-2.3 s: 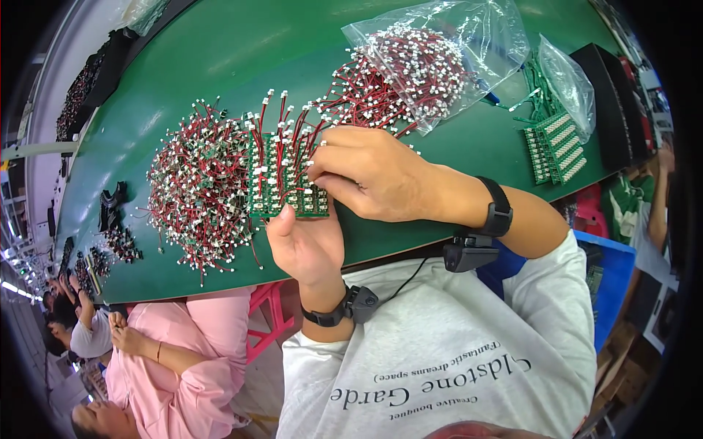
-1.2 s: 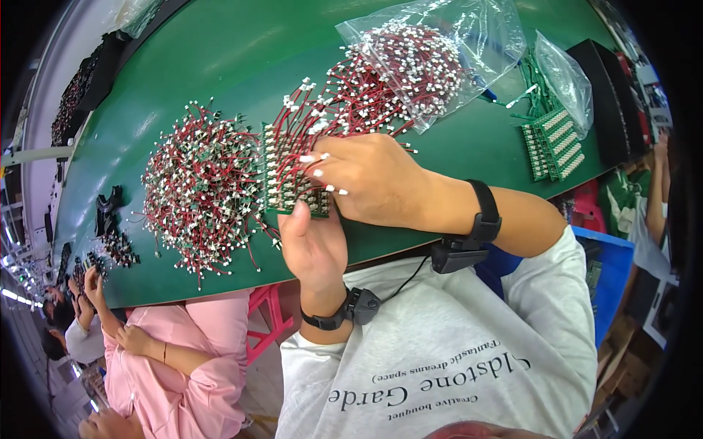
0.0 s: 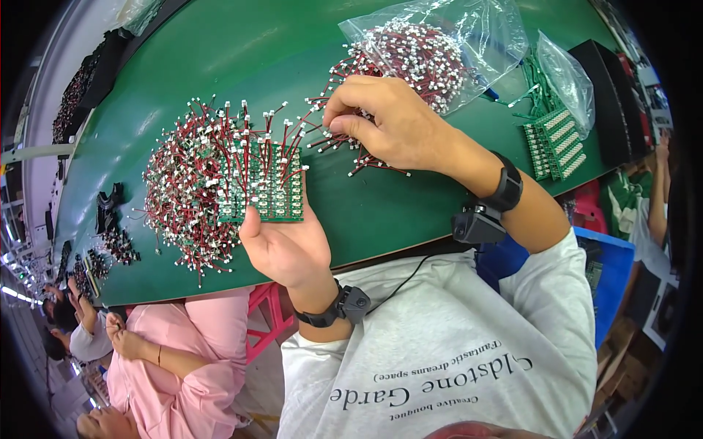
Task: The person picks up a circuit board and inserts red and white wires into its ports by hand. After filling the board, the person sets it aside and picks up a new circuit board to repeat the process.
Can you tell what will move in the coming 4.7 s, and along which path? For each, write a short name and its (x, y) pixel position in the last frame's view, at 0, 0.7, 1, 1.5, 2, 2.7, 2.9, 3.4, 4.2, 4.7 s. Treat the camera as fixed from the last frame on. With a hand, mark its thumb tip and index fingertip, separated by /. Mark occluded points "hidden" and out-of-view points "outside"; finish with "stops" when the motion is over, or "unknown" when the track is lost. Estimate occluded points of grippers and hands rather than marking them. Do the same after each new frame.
green circuit board with red wires: (261, 182) (290, 169) (294, 167) (296, 167) (301, 168) (243, 194) (248, 191) (282, 172) (294, 169) (291, 172)
red wire with white connectors: (332, 124) (323, 188) (332, 181) hidden hidden hidden hidden hidden hidden hidden
red wire with white connectors: hidden hidden hidden hidden hidden (356, 174) (337, 167) (310, 180) (327, 183) (337, 184)
left hand: (243, 209)/(245, 163) (277, 211)/(291, 158) (281, 209)/(300, 156) (285, 204)/(301, 157) (305, 210)/(307, 158) (229, 222)/(222, 179) (237, 220)/(231, 175) (275, 204)/(278, 160) (298, 203)/(298, 161) (292, 202)/(293, 160)
right hand: (338, 120)/(333, 116) (324, 199)/(327, 184) (327, 188)/(327, 177) (332, 186)/(331, 175) (335, 184)/(326, 170) (365, 173)/(357, 163) (347, 167)/(342, 159) (324, 189)/(318, 177) (333, 193)/(332, 183) (330, 188)/(328, 176)

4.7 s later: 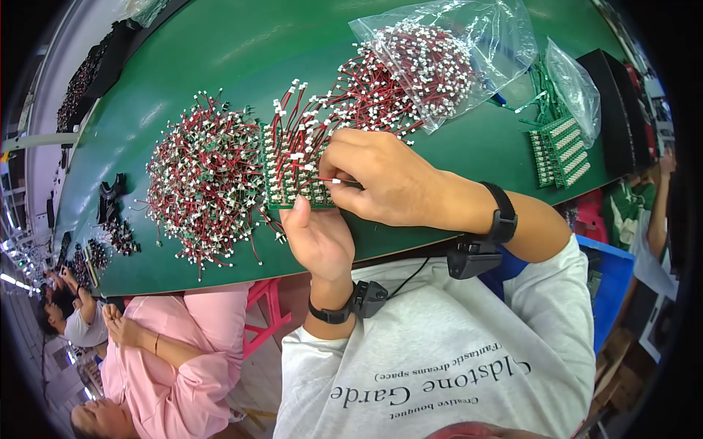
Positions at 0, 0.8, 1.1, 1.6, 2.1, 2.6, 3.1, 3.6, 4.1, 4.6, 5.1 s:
green circuit board with red wires: (298, 168) (305, 162) (304, 162) (304, 162) (307, 163) (255, 181) (262, 176) (284, 165) (303, 159) (311, 157) (253, 176)
red wire with white connectors: hidden hidden hidden hidden hidden (346, 152) (327, 168) (319, 199) (335, 177) hidden hidden
left hand: (297, 199)/(300, 157) (300, 194)/(303, 151) (300, 193)/(302, 149) (305, 195)/(305, 154) (313, 197)/(312, 151) (240, 210)/(238, 166) (252, 205)/(247, 162) (278, 207)/(282, 163) (279, 200)/(307, 153) (303, 203)/(318, 151) (219, 214)/(224, 164)
right hand: (335, 186)/(335, 174) (341, 184)/(336, 173) (341, 180)/(336, 170) (344, 187)/(337, 174) (345, 182)/(331, 169) (356, 154)/(347, 145) (334, 171)/(332, 158) (333, 204)/(328, 194) (336, 187)/(334, 177) (338, 182)/(331, 168) (356, 150)/(351, 139)

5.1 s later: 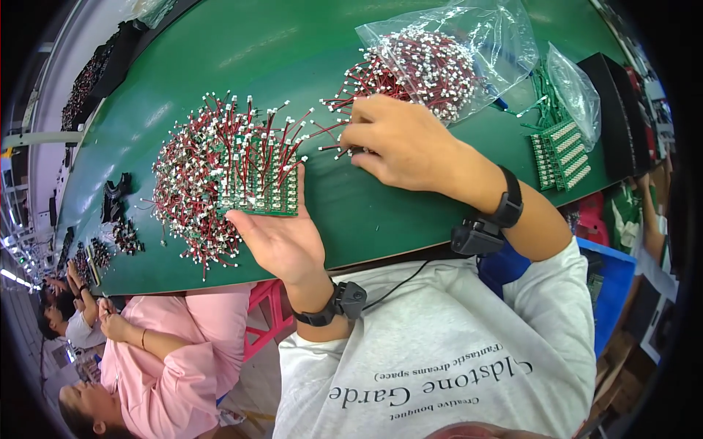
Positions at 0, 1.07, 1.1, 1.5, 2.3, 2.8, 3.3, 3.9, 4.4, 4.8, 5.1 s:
green circuit board with red wires: (259, 178) (257, 178) (258, 178) (272, 175) (289, 168) (295, 167) (301, 168) (258, 179) (264, 171) (278, 164) (298, 156)
red wire with white connectors: (347, 151) (316, 138) (317, 132) (314, 197) (325, 185) hidden hidden hidden hidden hidden hidden
red wire with white connectors: hidden hidden hidden hidden hidden hidden hidden (345, 158) (338, 135) (323, 179) (329, 168)
left hand: (225, 214)/(230, 165) (220, 217)/(227, 167) (221, 217)/(229, 167) (241, 217)/(255, 163) (271, 214)/(283, 157) (281, 207)/(299, 163) (286, 212)/(300, 163) (217, 218)/(225, 167) (228, 209)/(238, 159) (245, 203)/(261, 152) (273, 197)/(299, 152)
right hand: (360, 153)/(355, 142) (325, 135)/(322, 127) (326, 132)/(322, 123) (325, 198)/(320, 188) (327, 194)/(328, 184) (330, 202)/(329, 190) (340, 196)/(327, 178) (358, 156)/(353, 148) (347, 140)/(336, 129) (341, 176)/(330, 167) (333, 186)/(332, 181)

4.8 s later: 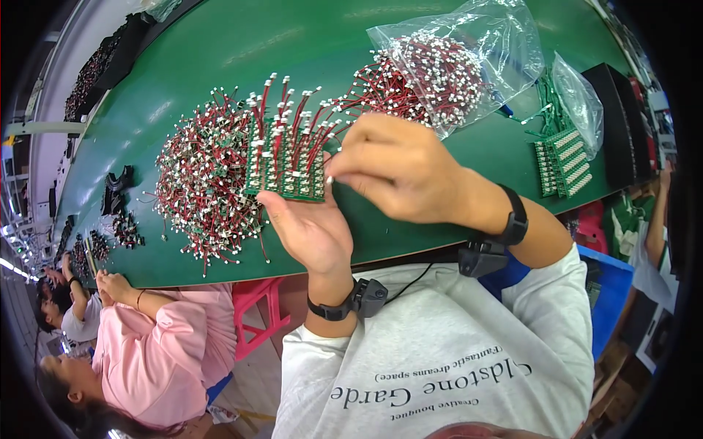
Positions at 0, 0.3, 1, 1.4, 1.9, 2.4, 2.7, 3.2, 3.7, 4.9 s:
green circuit board with red wires: (286, 162) (305, 155) (310, 155) (309, 154) (321, 148) (316, 168) (265, 175) (271, 191) (281, 181) (305, 172)
red wire with white connectors: hidden hidden hidden hidden hidden hidden hidden (349, 147) (336, 193) (336, 204)
left hand: (252, 200)/(269, 150) (280, 195)/(306, 151) (283, 198)/(324, 166) (285, 196)/(310, 156) (308, 186)/(293, 137) (273, 184)/(310, 144) (210, 212)/(241, 138) (210, 225)/(248, 147) (227, 218)/(252, 147) (269, 210)/(265, 149)
right hand: (349, 176)/(339, 167) (340, 186)/(339, 181) (346, 201)/(341, 187) (340, 187)/(338, 182) (346, 180)/(344, 175) (341, 185)/(339, 172) (369, 150)/(363, 142) (354, 156)/(347, 144) (353, 188)/(340, 186) (346, 213)/(351, 206)

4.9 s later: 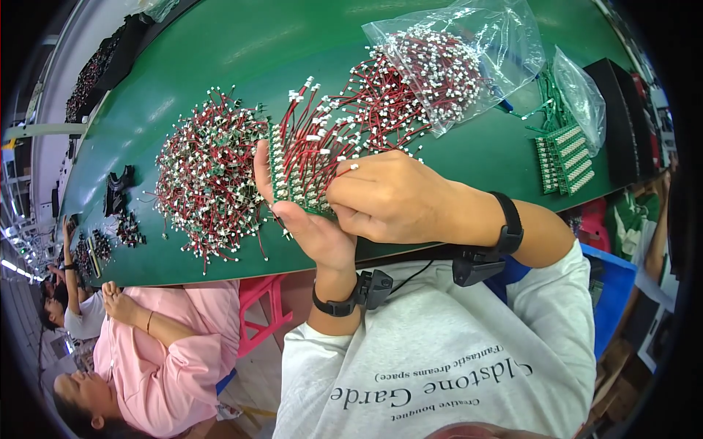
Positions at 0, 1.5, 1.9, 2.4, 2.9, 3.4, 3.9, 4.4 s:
green circuit board with red wires: (300, 170) (291, 189) (292, 195) (255, 194) (264, 192) (271, 194) (276, 195) (292, 193)
red wire with white connectors: hidden hidden hidden (361, 163) (330, 135) (322, 138) (329, 152) (343, 164)
left hand: (262, 209)/(261, 147) (231, 205)/(266, 144) (225, 205)/(266, 142) (202, 231)/(223, 162) (211, 224)/(239, 155) (213, 217)/(242, 147) (247, 212)/(252, 141) (273, 213)/(270, 134)
right hand: (343, 210)/(347, 204) (345, 188)/(333, 182) (373, 111)/(357, 103) (359, 165)/(350, 145) (347, 151)/(344, 143) (342, 151)/(336, 140) (337, 174)/(336, 163) (346, 176)/(353, 165)

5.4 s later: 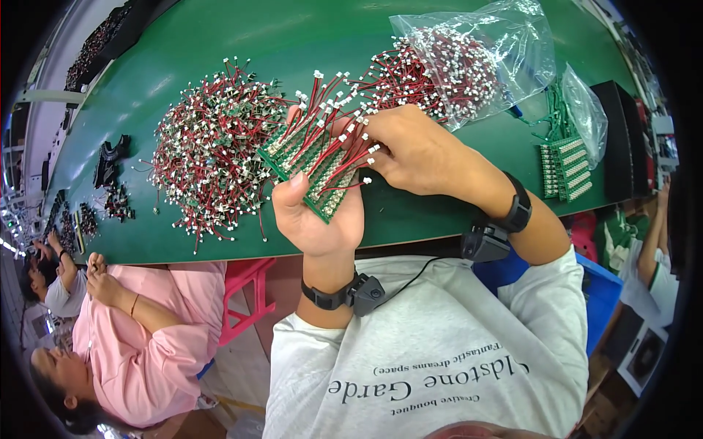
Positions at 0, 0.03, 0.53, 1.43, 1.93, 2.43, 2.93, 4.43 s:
green circuit board with red wires: (310, 168) (310, 168) (295, 172) (257, 182) (266, 179) (283, 178) (298, 177) (285, 180)
red wire with white connectors: hidden hidden hidden (351, 128) (355, 118) (342, 158) (351, 157) hidden
left hand: (287, 178)/(296, 110) (288, 180)/(301, 110) (264, 185)/(288, 114) (223, 194)/(239, 129) (231, 191)/(247, 126) (260, 189)/(260, 122) (282, 190)/(279, 119) (263, 190)/(261, 121)
right hand: (366, 160)/(356, 143) (365, 160)/(361, 147) (364, 157)/(349, 145) (369, 137)/(359, 126) (363, 116)/(354, 111) (355, 160)/(351, 149) (358, 167)/(360, 154) (361, 144)/(353, 136)

